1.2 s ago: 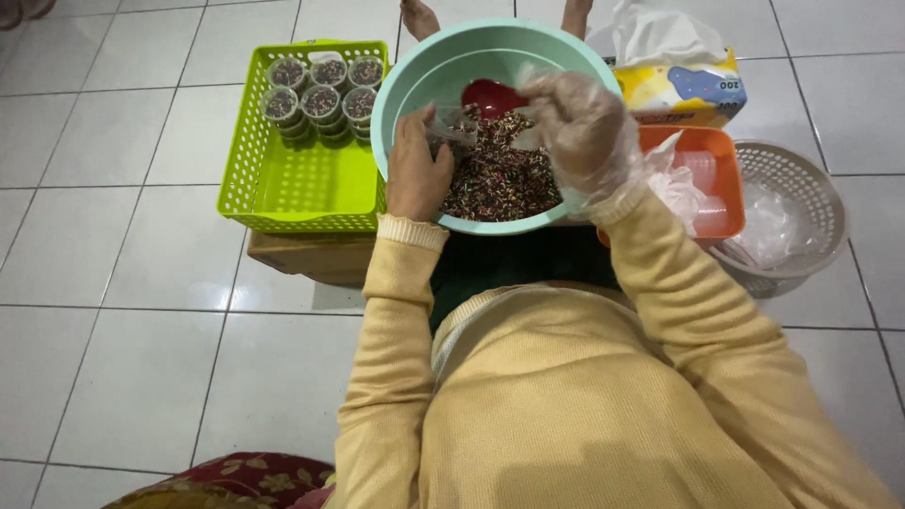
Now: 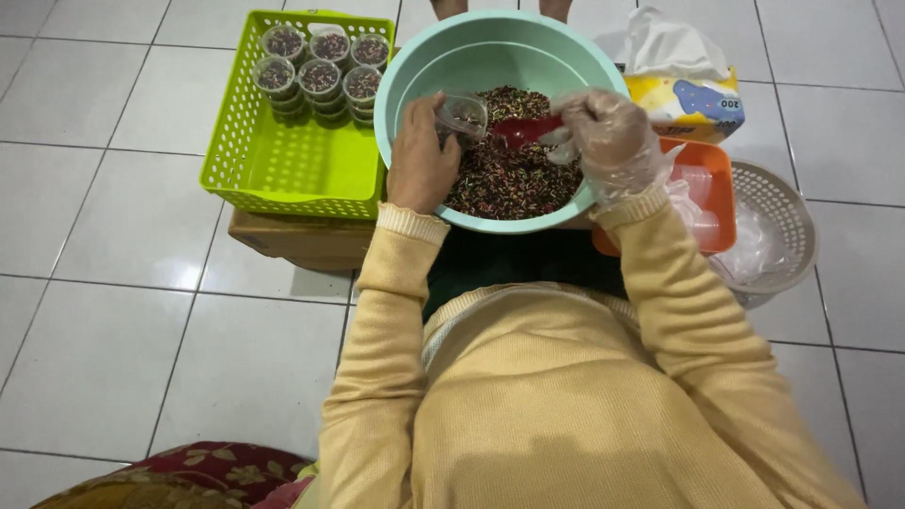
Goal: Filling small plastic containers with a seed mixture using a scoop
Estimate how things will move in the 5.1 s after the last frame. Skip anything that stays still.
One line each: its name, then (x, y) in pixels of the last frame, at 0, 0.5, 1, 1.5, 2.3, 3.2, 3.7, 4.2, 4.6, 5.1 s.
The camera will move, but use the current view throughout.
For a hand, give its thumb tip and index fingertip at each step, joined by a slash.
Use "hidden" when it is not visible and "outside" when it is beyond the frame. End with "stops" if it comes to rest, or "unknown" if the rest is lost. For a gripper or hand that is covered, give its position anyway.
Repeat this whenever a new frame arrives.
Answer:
red plastic scoop: (520, 131) (505, 78) (513, 138) (526, 107) (509, 138) (503, 80) (508, 139) (521, 105) (496, 79) (506, 139)
left hand: (449, 139)/(441, 97) (448, 139)/(442, 96) (452, 143)/(443, 96) (449, 137)/(441, 95) (447, 139)/(441, 96) (428, 135)/(441, 96) stops
right hand: (563, 110)/(552, 109) (550, 84)/(540, 81) (554, 109)/(538, 114) (570, 92)/(558, 91) (571, 117)/(543, 120) (540, 88)/(530, 86) (545, 117)/(531, 118) (570, 87)/(561, 88) (535, 86)/(528, 82) (531, 122)/(523, 121)

